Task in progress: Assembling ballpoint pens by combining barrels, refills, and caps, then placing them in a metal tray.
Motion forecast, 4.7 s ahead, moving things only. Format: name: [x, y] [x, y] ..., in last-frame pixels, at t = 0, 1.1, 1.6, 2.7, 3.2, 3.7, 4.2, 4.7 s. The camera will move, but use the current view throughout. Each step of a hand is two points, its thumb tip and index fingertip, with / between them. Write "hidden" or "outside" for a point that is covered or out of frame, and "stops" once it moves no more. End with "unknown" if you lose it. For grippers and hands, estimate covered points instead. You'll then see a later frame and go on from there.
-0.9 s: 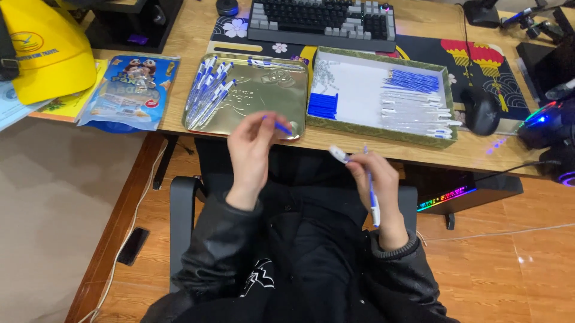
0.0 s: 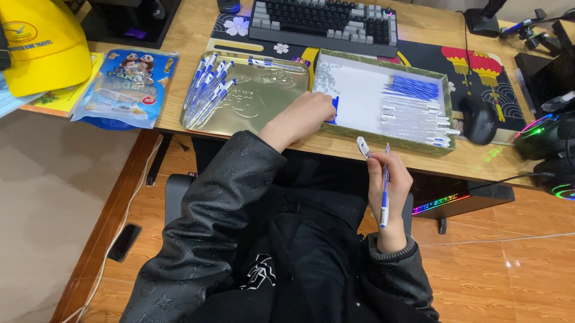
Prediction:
clear pen with blue and white end: [385, 187] [414, 199] [365, 192] [367, 158] [372, 59] [343, 67] [337, 53] [336, 141]
clear pen barrel with blue refill: [367, 154] [365, 176] [337, 168] [320, 160] [310, 152] [311, 148] [306, 141] [292, 132]
left hand: [331, 118]/[328, 121] [344, 161]/[344, 157] [350, 179]/[350, 185] [318, 158]/[323, 187] [309, 154]/[316, 178] [308, 148]/[316, 173] [304, 150]/[317, 163] [296, 145]/[304, 134]
right hand: [370, 155]/[369, 155] [402, 163]/[380, 154] [334, 165]/[332, 163] [330, 137]/[324, 130] [347, 61]/[347, 75] [339, 72]/[341, 74] [331, 54]/[331, 56] [309, 124]/[301, 123]

